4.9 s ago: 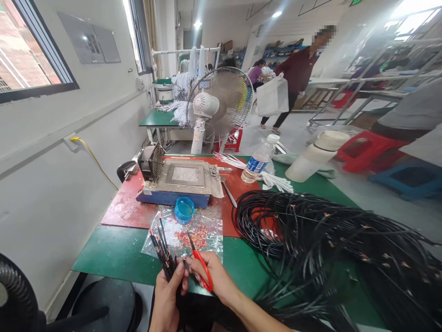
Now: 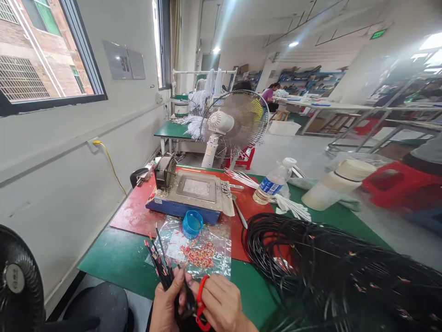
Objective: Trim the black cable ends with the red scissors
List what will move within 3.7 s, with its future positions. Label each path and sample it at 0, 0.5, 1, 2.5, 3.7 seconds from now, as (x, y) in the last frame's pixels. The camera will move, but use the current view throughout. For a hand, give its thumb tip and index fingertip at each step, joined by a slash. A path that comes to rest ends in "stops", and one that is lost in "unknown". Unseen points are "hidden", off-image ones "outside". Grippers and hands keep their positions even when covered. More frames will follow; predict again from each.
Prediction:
red-handled scissors: (202, 302) (207, 273) (208, 270) (208, 272) (195, 306)
left hand: (183, 268)/(190, 276) (193, 276)/(190, 277) stops
right hand: (200, 295)/(191, 289) (191, 268)/(197, 275) (191, 266)/(198, 273) (191, 268)/(196, 273) (193, 305)/(184, 293)

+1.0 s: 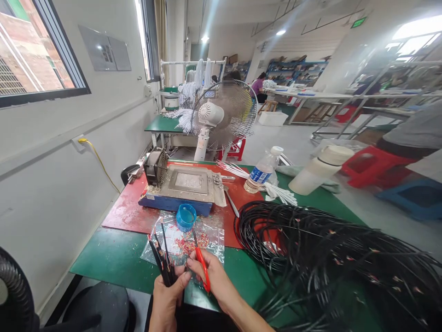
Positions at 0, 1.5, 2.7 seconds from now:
red-handled scissors: (202, 261) (201, 263) (190, 296)
right hand: (185, 258)/(192, 265) (185, 261)/(191, 264) (188, 296)/(179, 285)

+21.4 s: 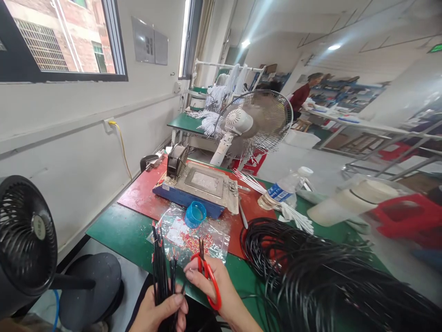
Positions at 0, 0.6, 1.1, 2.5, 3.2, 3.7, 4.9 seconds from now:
red-handled scissors: (207, 275) (204, 280) (205, 286) (204, 265) (200, 273) stops
bundle of black cables: (163, 281) (161, 260) (164, 256) (169, 256) stops
left hand: (182, 290)/(183, 297) (179, 257)/(181, 260) (185, 258)/(184, 266) (190, 265)/(190, 269) (186, 264)/(186, 283) (185, 265)/(188, 284) (186, 268)/(190, 284)
right hand: (186, 272)/(185, 275) (188, 275)/(194, 278) (193, 282)/(209, 293) (191, 256)/(195, 276) (190, 261)/(189, 278) (193, 258)/(192, 282) (193, 260)/(193, 282)

